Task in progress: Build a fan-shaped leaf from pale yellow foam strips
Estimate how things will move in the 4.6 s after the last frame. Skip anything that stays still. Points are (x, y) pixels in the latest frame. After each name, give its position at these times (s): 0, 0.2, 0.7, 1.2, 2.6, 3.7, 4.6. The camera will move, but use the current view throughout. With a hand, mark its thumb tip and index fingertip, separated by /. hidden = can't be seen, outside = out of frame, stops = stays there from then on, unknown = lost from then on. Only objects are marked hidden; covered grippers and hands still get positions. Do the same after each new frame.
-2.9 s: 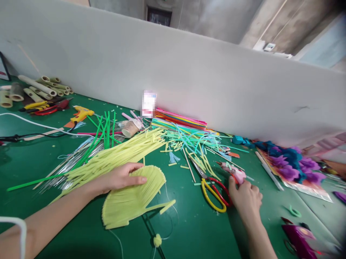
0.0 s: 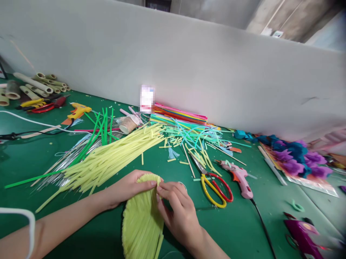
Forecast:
pale yellow fan-shaped leaf: (143, 219) (142, 219) (141, 219) (139, 218) (133, 217) (130, 220) (129, 220)
left hand: (159, 182)/(162, 181) (157, 182)/(157, 178) (157, 180)/(157, 180) (157, 181)/(156, 181) (155, 180)/(151, 181) (155, 179)/(150, 182) (153, 178)/(148, 184)
right hand: (160, 198)/(156, 193) (160, 199)/(156, 193) (160, 200)/(156, 197) (159, 201)/(154, 191) (170, 186)/(166, 188) (168, 188)/(165, 190) (168, 188)/(164, 190)

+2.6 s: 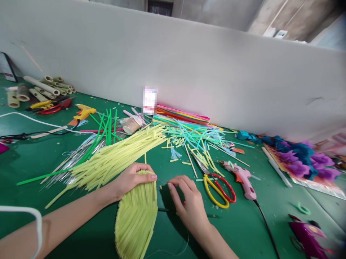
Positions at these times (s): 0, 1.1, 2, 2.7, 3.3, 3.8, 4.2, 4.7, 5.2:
pale yellow fan-shaped leaf: (137, 214) (134, 217) (133, 218) (138, 211) (154, 179) (152, 169) (152, 166) (152, 164) (150, 162)
left hand: (159, 179)/(154, 180) (158, 178)/(153, 181) (156, 177)/(152, 183) (156, 171)/(156, 176) (154, 169)/(156, 173) (152, 164)/(154, 164) (150, 162)/(153, 160) (151, 162)/(154, 160) (148, 160)/(152, 156)
right hand: (172, 186)/(169, 187) (171, 187)/(168, 189) (171, 188)/(167, 190) (177, 183)/(173, 185) (190, 179)/(189, 170) (166, 198)/(165, 188) (161, 195)/(166, 179) (170, 188)/(168, 178) (177, 185)/(174, 177)

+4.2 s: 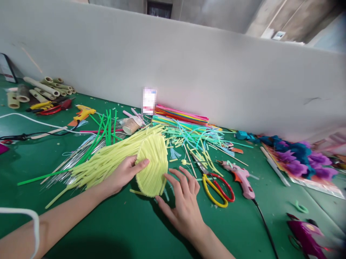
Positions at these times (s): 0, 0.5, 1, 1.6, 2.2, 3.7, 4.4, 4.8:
pale yellow fan-shaped leaf: (151, 165) (152, 163) (149, 162) (150, 161) (150, 166) (151, 168) (143, 161) (143, 161)
left hand: (150, 161)/(153, 160) (151, 162)/(154, 160) (148, 160)/(151, 156) (151, 163)/(153, 156) (152, 171)/(154, 158) (157, 187)/(165, 184) (156, 175)/(165, 176) (158, 175)/(164, 172)
right hand: (161, 194)/(165, 178) (170, 188)/(167, 177) (177, 184)/(174, 176) (175, 186)/(170, 185) (177, 182)/(172, 180) (180, 182)/(174, 174) (234, 173)/(253, 179) (236, 172)/(249, 183)

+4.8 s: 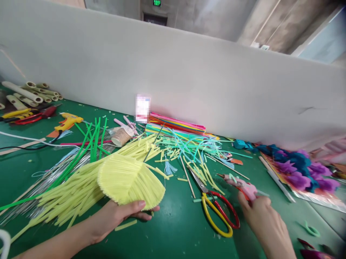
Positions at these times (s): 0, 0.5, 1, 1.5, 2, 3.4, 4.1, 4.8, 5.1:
pale yellow fan-shaped leaf: (131, 183) (143, 171) stops
pink hot glue gun: (244, 189) (197, 182) (205, 183) stops
left hand: (148, 202)/(156, 195) (156, 186)/(159, 172) (154, 188)/(156, 172) stops
right hand: (238, 190)/(252, 201) (186, 190)/(192, 194) (196, 190)/(204, 199) stops

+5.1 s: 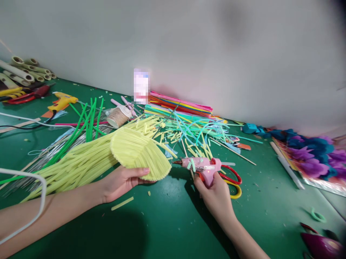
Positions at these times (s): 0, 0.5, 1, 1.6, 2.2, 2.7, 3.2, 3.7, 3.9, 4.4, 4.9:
pale yellow fan-shaped leaf: (140, 154) (140, 154) (140, 154) (139, 152) (143, 158) (144, 158) (147, 164) (151, 178) (152, 178) (151, 178) (148, 163)
pink hot glue gun: (204, 167) (204, 167) (204, 167) (204, 167) (245, 153) (243, 160) (242, 163) stops
left hand: (150, 170)/(155, 155) (150, 169)/(155, 154) (150, 170)/(155, 154) (149, 166)/(153, 152) (151, 175)/(156, 166) (150, 174)/(155, 167) (150, 178)/(158, 166) (155, 201)/(167, 185) (153, 202)/(166, 185) (154, 202)/(167, 185) (154, 177)/(159, 164)
right hand: (196, 175)/(206, 184) (196, 176)/(206, 185) (195, 174)/(205, 184) (194, 175)/(204, 184) (240, 163)/(242, 165) (243, 168)/(253, 170) (226, 168)/(226, 160) (190, 186)/(182, 174) (197, 186)/(190, 182) (186, 186)/(184, 177) (188, 188)/(188, 190)

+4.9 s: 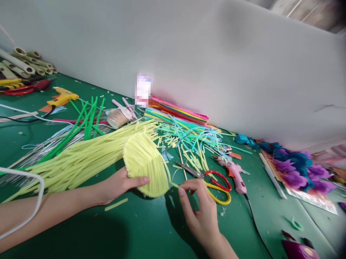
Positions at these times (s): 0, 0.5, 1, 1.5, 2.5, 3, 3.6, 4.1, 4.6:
left hand: (150, 179)/(156, 166) (149, 173)/(153, 164) (151, 181)/(156, 169) (151, 191)/(159, 180) (151, 183)/(157, 172) (151, 183)/(157, 172) (151, 183)/(158, 174) (151, 181)/(159, 172) (151, 184)/(159, 173)
right hand: (183, 191)/(182, 193) (184, 200)/(180, 198) (178, 205)/(174, 203) (167, 208)/(162, 207) (171, 189)/(170, 191) (171, 189)/(169, 188) (170, 186)/(170, 193) (174, 183)/(171, 190) (169, 187)/(170, 194)

